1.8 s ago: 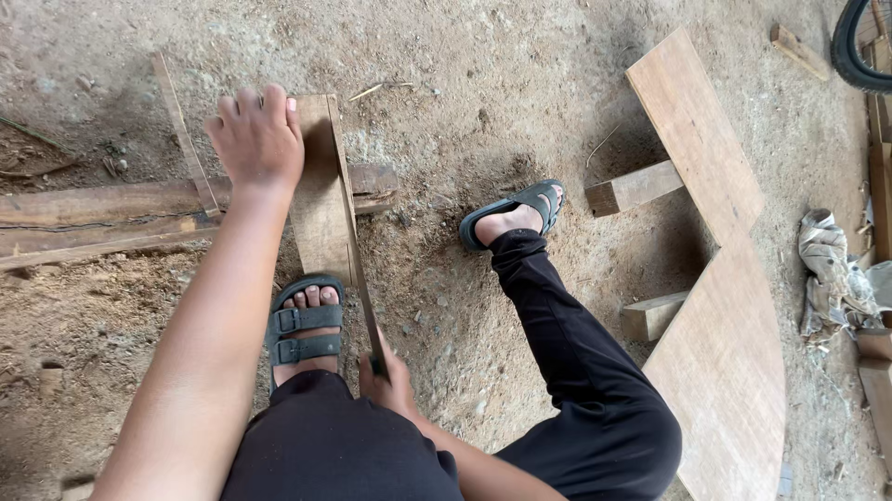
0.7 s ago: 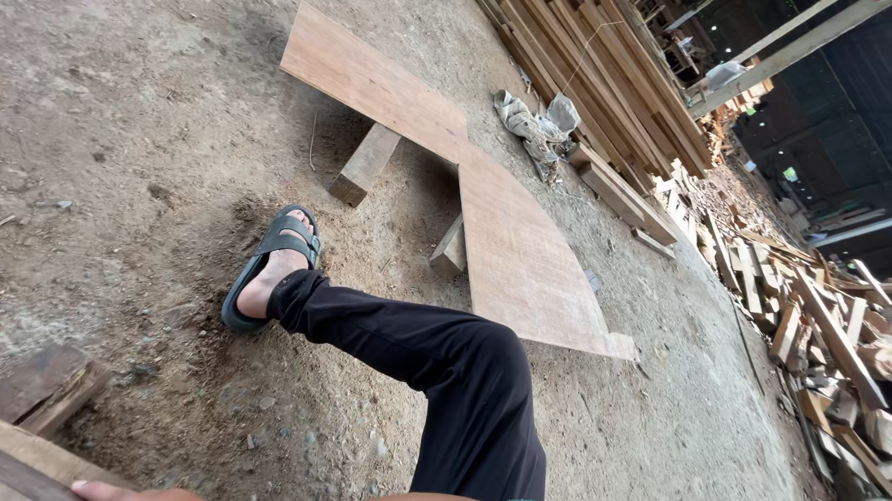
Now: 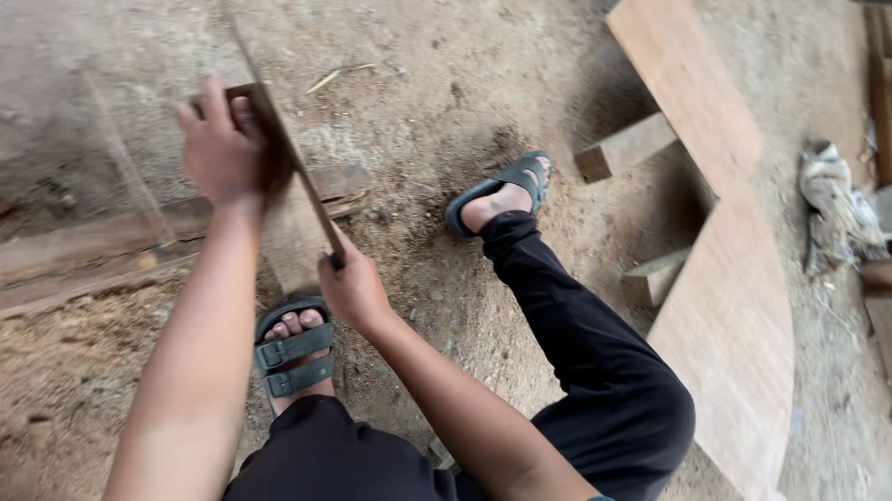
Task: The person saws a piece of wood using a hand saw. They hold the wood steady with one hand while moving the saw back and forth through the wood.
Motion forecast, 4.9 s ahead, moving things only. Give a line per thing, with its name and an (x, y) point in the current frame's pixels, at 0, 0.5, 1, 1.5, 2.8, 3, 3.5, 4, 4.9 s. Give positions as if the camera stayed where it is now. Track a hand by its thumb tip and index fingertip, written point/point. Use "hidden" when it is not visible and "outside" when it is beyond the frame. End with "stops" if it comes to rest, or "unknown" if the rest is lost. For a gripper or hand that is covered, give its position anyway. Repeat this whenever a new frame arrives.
hand saw: (294, 156) (315, 228) (319, 233) (327, 252) (318, 231) (335, 255) (337, 253) (330, 248) (335, 268)
left hand: (234, 99)/(213, 80) (230, 103)/(222, 92) (232, 103)/(226, 92) (234, 103)/(223, 85) (232, 102)/(226, 90) (236, 104)/(230, 93) (238, 104)/(232, 91) (238, 106)/(230, 93) (233, 100)/(224, 91)
right hand: (323, 263)/(326, 224) (335, 319)/(334, 288) (335, 329)/(333, 325) (342, 342)/(338, 317) (335, 339)/(338, 339) (343, 350)/(346, 360) (343, 345)/(348, 356) (344, 344)/(348, 346) (343, 354)/(347, 355)

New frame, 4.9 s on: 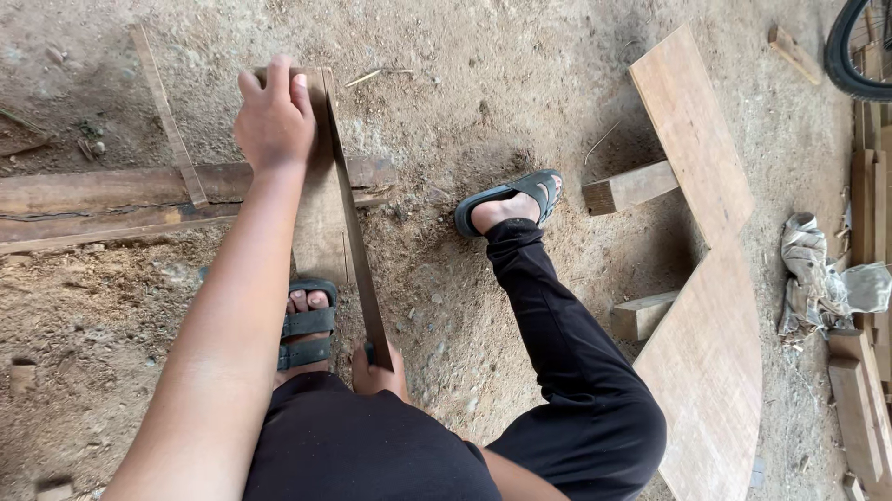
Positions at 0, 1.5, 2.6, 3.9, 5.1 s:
hand saw: (358, 250) (358, 268) (358, 233) (345, 178) (361, 268)
right hand: (353, 335)/(355, 337) (354, 333)/(355, 308) (352, 317)/(355, 331) (350, 293)/(351, 300) (360, 343)/(364, 337)

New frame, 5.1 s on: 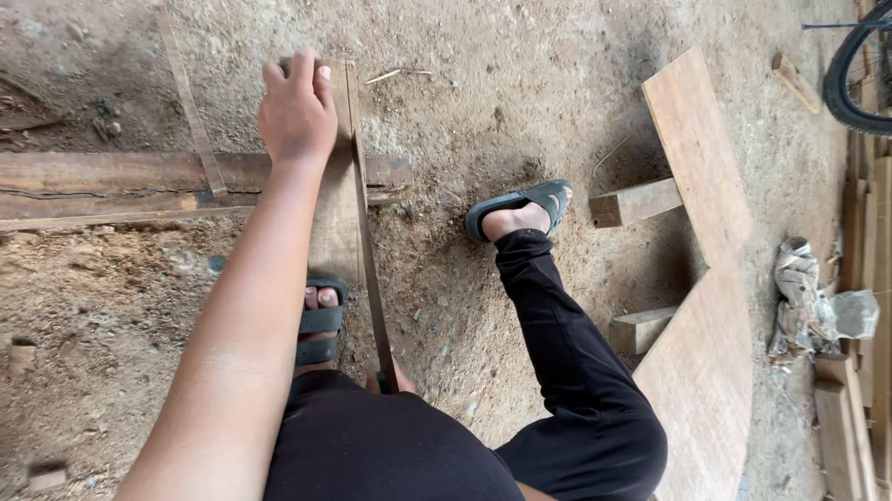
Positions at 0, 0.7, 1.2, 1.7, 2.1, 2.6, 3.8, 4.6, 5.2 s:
hand saw: (369, 264) (360, 154) (367, 167) (367, 185) (372, 237) (373, 233) (357, 166) (356, 161) (358, 168)
left hand: (321, 66)/(314, 60) (316, 63)/(309, 49) (318, 62)/(314, 60) (321, 65)/(317, 53) (321, 64)/(313, 51) (319, 64)/(312, 52) (316, 57)/(309, 53) (310, 50)/(305, 45) (311, 58)/(305, 45)
right hand: (365, 339)/(369, 334) (362, 273)/(361, 289) (359, 272)/(358, 285) (363, 291)/(362, 299) (359, 311)/(361, 327) (363, 324)/(366, 337) (358, 286)/(356, 299) (357, 279)/(357, 284) (353, 287)/(352, 297)

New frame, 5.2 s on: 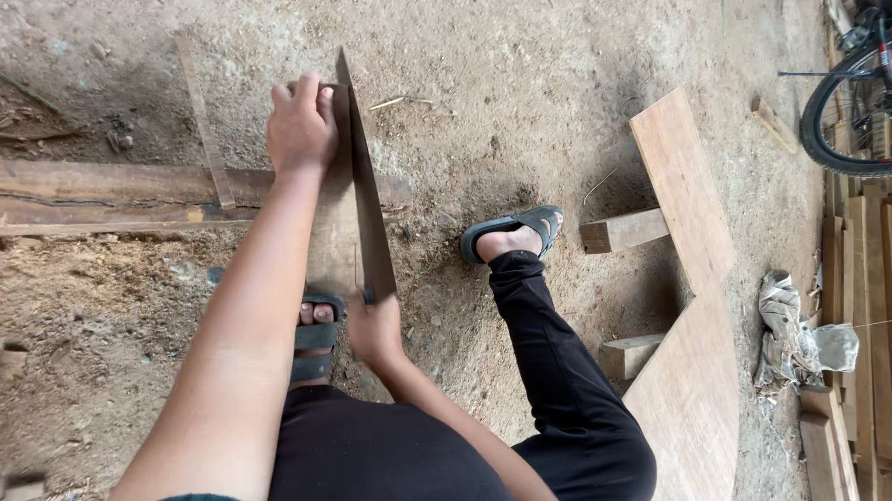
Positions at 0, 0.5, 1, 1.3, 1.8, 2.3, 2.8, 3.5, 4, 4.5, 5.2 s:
hand saw: (364, 188) (362, 219) (369, 276) (363, 188) (359, 166) (478, 153) (534, 263) (551, 279) (521, 276) (479, 248) (381, 173)
short tapered wooden board: (334, 195) (335, 193) (336, 195) (337, 194) (334, 194) (342, 191) (346, 184) (426, 183) (339, 209) (355, 209) (349, 198)
left hand: (325, 87)/(320, 75) (321, 85)/(314, 78) (325, 87)/(321, 77) (324, 83)/(320, 72) (326, 95)/(321, 76) (341, 116)/(334, 91) (349, 143)/(333, 104) (384, 216)/(384, 223) (328, 323)/(334, 291) (339, 211)/(335, 198) (365, 114)/(343, 131)
right hand: (356, 301)/(354, 310) (357, 325)/(354, 326) (353, 327)/(359, 321) (359, 305)/(358, 306) (352, 261)/(349, 274) (412, 223)/(405, 239) (500, 328)/(501, 349) (508, 327)/(508, 341) (488, 326)/(491, 343) (458, 322)/(460, 341) (370, 269)/(369, 278)

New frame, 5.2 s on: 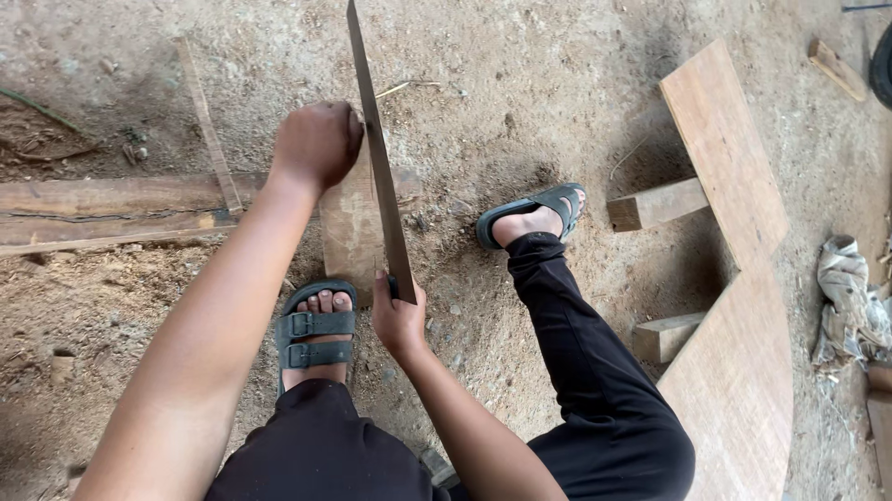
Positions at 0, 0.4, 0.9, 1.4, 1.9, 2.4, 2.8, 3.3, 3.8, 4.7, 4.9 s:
hand saw: (382, 174) (378, 168) (375, 162) (369, 164) (356, 187) (324, 141) (347, 151) (364, 160) (361, 149) (351, 147) (357, 157)
short tapered wooden board: (351, 202) (348, 203) (344, 198) (345, 205) (341, 215) (359, 225) (359, 225) (356, 188) (341, 185) stops
left hand: (359, 114)/(340, 134) (358, 116)/(341, 137) (351, 112)/(336, 137) (346, 113)/(335, 126) (320, 151)/(323, 121) (294, 278)/(284, 243) (309, 123)/(297, 81) (345, 87)/(322, 122) (326, 82)/(314, 127) (306, 71)/(298, 113) (314, 71)/(300, 115)
right hand: (377, 273)/(377, 282) (374, 269)/(374, 280) (370, 268)/(368, 283) (365, 261)/(373, 238) (354, 273)/(368, 236) (334, 286)/(356, 226) (346, 261)/(361, 216) (356, 250)/(372, 215) (358, 258)/(373, 223) (363, 269)/(370, 227) (363, 267)/(370, 228)

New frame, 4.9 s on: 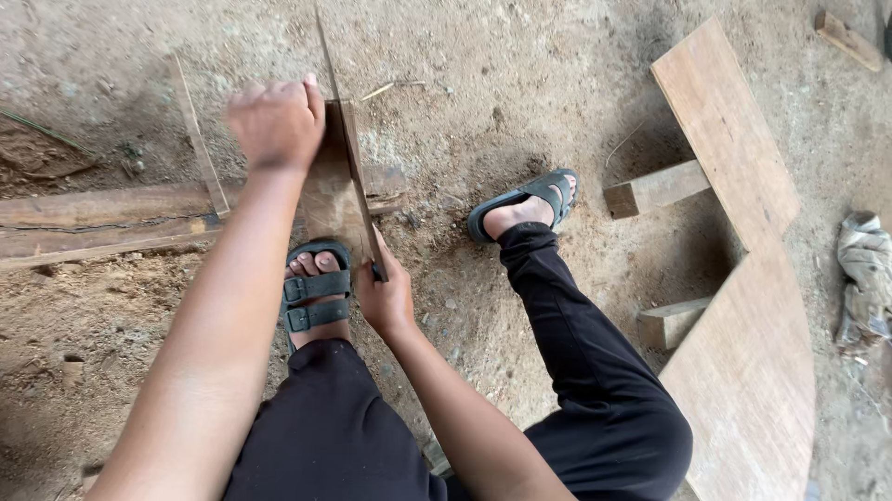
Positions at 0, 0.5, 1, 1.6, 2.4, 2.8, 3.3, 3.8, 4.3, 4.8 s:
hand saw: (350, 153) (353, 156) (352, 192) (356, 199) (352, 183) (351, 176) (356, 194) (354, 174) (357, 191) (364, 242)
left hand: (302, 69)/(292, 115) (328, 72)/(310, 105) (318, 81)/(306, 120) (315, 75)/(304, 114) (319, 76)/(307, 114) (312, 77)/(301, 112) (313, 81)/(301, 121) (317, 79)/(304, 110) (318, 83)/(305, 113) (308, 75)/(300, 105)
right hand: (363, 263)/(367, 224) (366, 279)/(367, 240) (367, 289)/(373, 251) (371, 298)/(375, 263) (370, 291)/(372, 256) (373, 293)/(377, 255) (373, 298)/(377, 260) (372, 289)/(372, 252) (375, 302)/(376, 267) (379, 330)/(380, 295)

